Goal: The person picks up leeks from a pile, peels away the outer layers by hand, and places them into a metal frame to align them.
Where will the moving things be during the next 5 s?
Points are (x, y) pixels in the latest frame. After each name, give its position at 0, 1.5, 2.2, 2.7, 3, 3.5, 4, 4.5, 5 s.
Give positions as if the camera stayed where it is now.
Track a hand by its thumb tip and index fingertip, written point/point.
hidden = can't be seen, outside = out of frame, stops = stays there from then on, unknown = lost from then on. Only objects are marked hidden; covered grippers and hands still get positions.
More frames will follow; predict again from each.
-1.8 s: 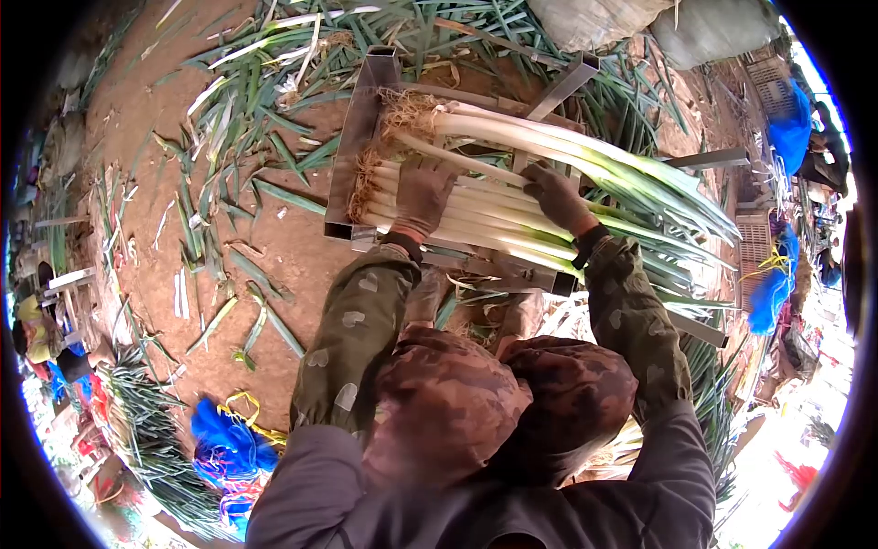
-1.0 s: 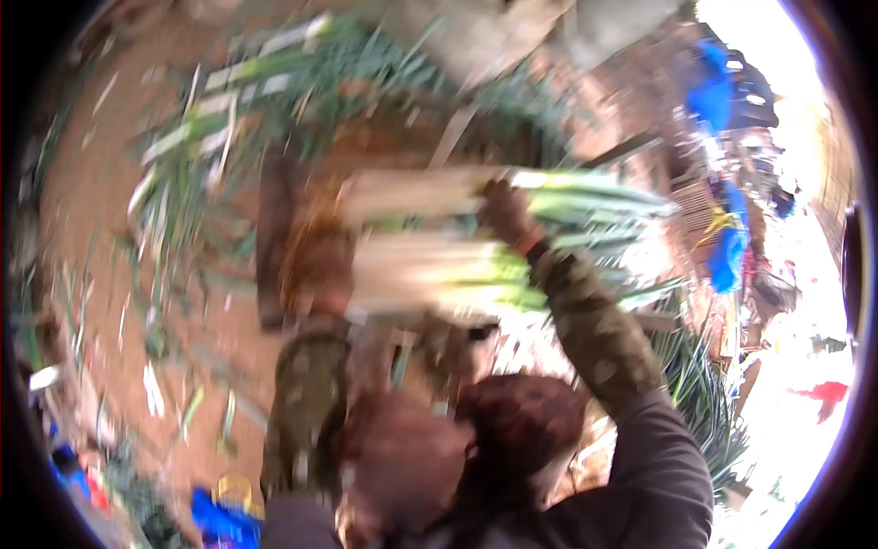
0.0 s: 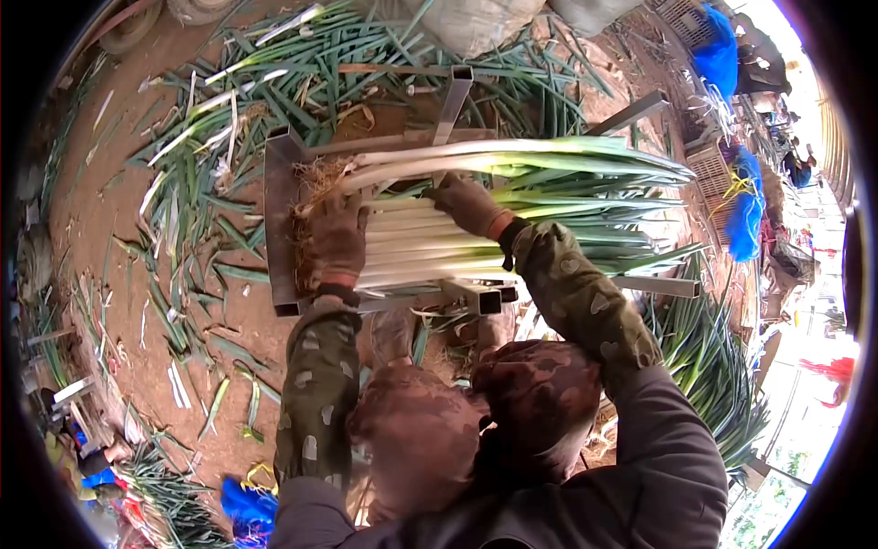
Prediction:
long leek with curved white stalk: (501, 147) (447, 172) (437, 201) (480, 197) (441, 195) (418, 158) (423, 173) (431, 170) (458, 150)
left hand: (365, 209)/(357, 198) (359, 217)/(352, 204) (361, 210)/(345, 187) (353, 202)/(342, 185) (352, 201)/(336, 188) (356, 208)/(350, 201) (356, 207)/(350, 202) (368, 202)/(359, 190) (369, 191)/(353, 185)
right hand: (437, 205)/(425, 193) (458, 183)/(452, 163) (426, 193)/(420, 190) (529, 190)/(520, 186) (464, 228)/(456, 185) (456, 164)/(437, 144) (449, 183)/(445, 170) (443, 182)/(436, 170) (477, 160)/(459, 142)

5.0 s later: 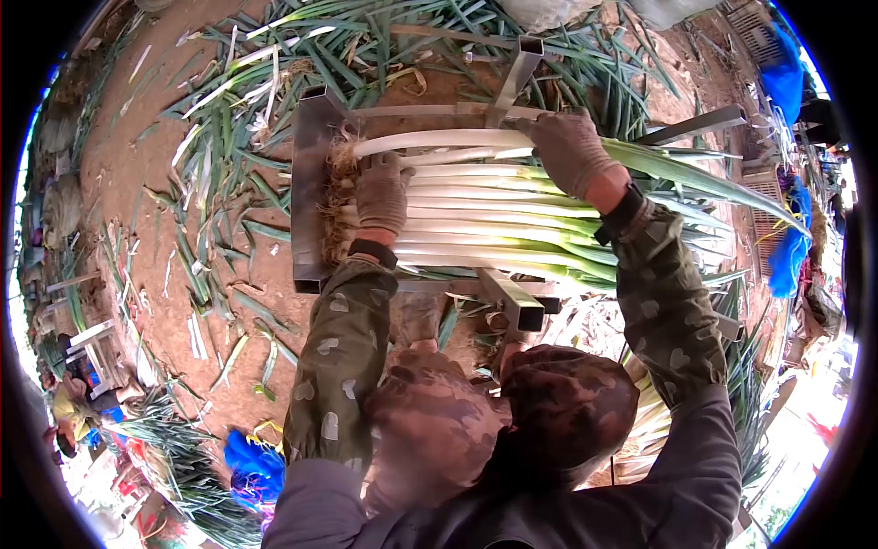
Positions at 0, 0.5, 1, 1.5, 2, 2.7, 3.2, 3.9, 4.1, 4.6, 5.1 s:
long leek with curved white stalk: (521, 139) (535, 114) (493, 146) (536, 145) stops
left hand: (412, 163)/(395, 155) (406, 166)/(390, 159) (403, 167)/(391, 159) (435, 162)/(414, 134) (430, 168)/(411, 137) (430, 167)/(411, 135) (433, 169)/(414, 136) (432, 164)/(413, 137) stops
right hand: (537, 145)/(518, 122) (536, 121)/(535, 99) (494, 137)/(502, 140) (567, 162)/(558, 136) (695, 170)/(693, 166) (524, 175)/(522, 165) (548, 188)/(556, 173) (532, 173)/(532, 165) (529, 168)/(531, 165) (535, 173)/(538, 166) (612, 220)/(613, 220)

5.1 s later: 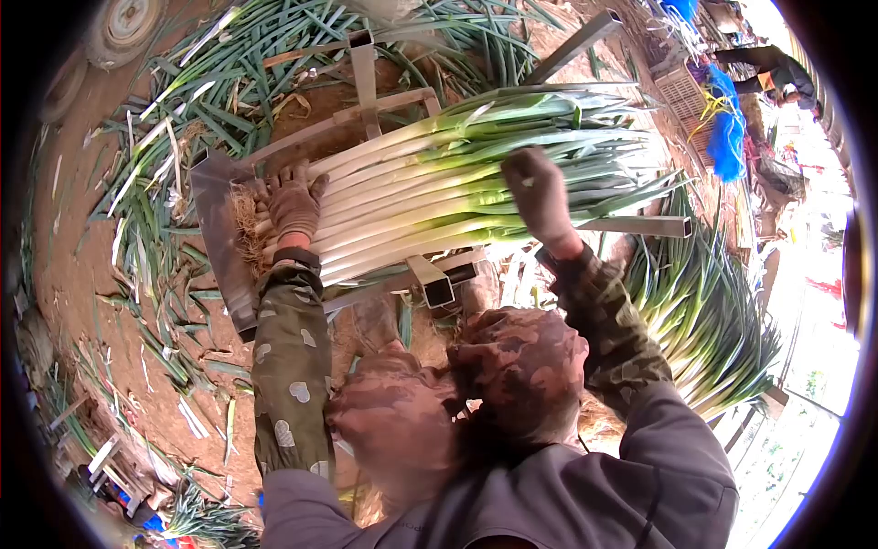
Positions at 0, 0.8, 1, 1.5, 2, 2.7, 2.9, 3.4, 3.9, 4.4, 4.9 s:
left hand: (324, 177)/(302, 161) (328, 177)/(302, 162) (327, 174)/(303, 162) (318, 210)/(273, 183) (310, 208)/(270, 181) (336, 212)/(317, 183) (396, 227)/(371, 193) (480, 269)/(453, 231) (491, 294)/(461, 259) (466, 313)/(435, 273) (501, 377)/(477, 304)
right hand: (505, 166)/(507, 165) (493, 140)/(488, 136) (433, 146)/(435, 125) (421, 189)/(414, 127) (508, 186)/(533, 153) (680, 414)/(690, 430) (675, 409)/(682, 427) (688, 416)/(689, 429) (686, 414)/(688, 425) (685, 416)/(684, 418) (668, 412)/(672, 412)

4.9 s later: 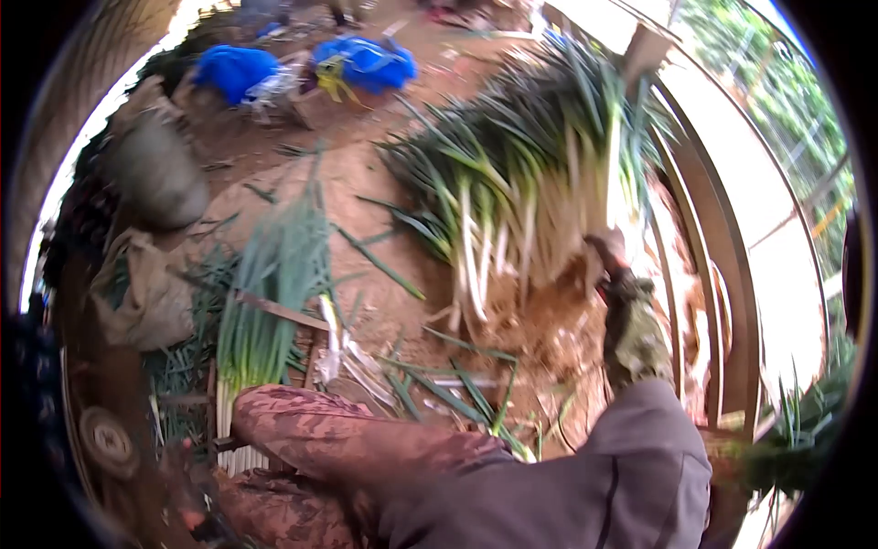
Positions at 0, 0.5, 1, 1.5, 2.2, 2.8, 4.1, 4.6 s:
bunch of leeks: (610, 185) (561, 209) (387, 307) (367, 324) (373, 331) (369, 333) (309, 372) (159, 401)
left hand: (175, 453)/(179, 442) (358, 440)/(351, 376) (422, 365)/(417, 376) (374, 371)/(382, 367) (394, 379)/(389, 373) (382, 407)/(387, 397) (312, 520)/(280, 492) (183, 509)/(165, 488)
right hand: (584, 245)/(591, 236) (539, 271)/(531, 267) (402, 353)/(397, 358) (387, 342)/(385, 350) (386, 345)/(398, 356) (388, 326)/(387, 319) (352, 315)/(355, 280) (158, 322)/(154, 314)

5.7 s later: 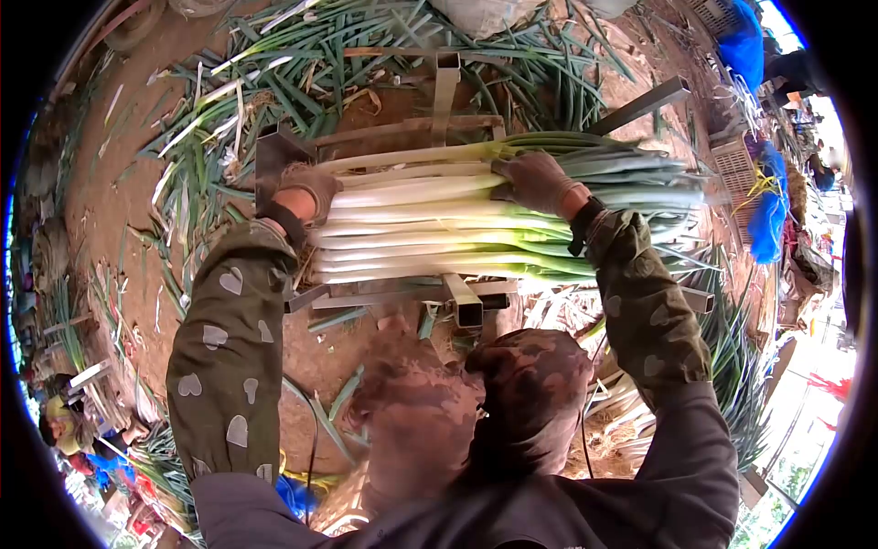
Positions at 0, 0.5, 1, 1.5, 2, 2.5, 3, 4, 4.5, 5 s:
bunch of leeks: (487, 192) (460, 178) (450, 182) (459, 189) (465, 183) (469, 188) (470, 194) (453, 203) (450, 207) (490, 209)
left hand: (326, 207)/(335, 189) (320, 157)/(319, 150) (368, 153)/(375, 147) (350, 165)/(357, 160) (322, 148)/(333, 132) (330, 154)/(334, 128) (348, 214)/(354, 197) (382, 289)/(377, 270) (369, 271)/(364, 260) (362, 281)/(356, 270)
right hand: (493, 194)/(498, 171) (484, 136)/(494, 114) (482, 153)/(473, 128) (481, 178)/(483, 156) (489, 154)/(482, 130) (473, 163)/(463, 128) (500, 227)/(496, 198) (504, 258)/(479, 241) (485, 268)/(469, 254) (483, 278)/(474, 256)

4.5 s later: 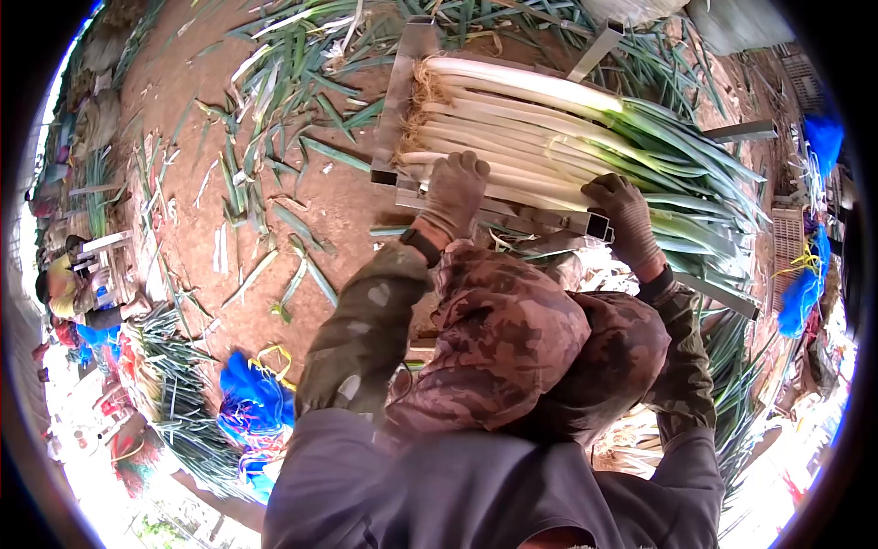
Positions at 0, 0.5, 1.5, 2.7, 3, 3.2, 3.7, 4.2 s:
bunch of leeks: (576, 144) (601, 163) (616, 168) (635, 173) stops
single thin leek: hidden hidden hidden (710, 354) (710, 354) (710, 354) (710, 354) (628, 334)
left hand: (476, 180)/(475, 168) (465, 187)/(462, 175) (469, 164)/(461, 159) (499, 164)/(479, 109) (498, 164)/(479, 109) (500, 165)/(480, 109) (479, 158)/(464, 108) (459, 137)/(454, 102)
right hand: (592, 208)/(584, 189) (576, 224)/(574, 200) (680, 217)/(691, 227) (688, 223)/(700, 215) (693, 347)/(700, 341) (759, 303)/(764, 296) (745, 290)/(750, 301) (602, 330)/(596, 343)

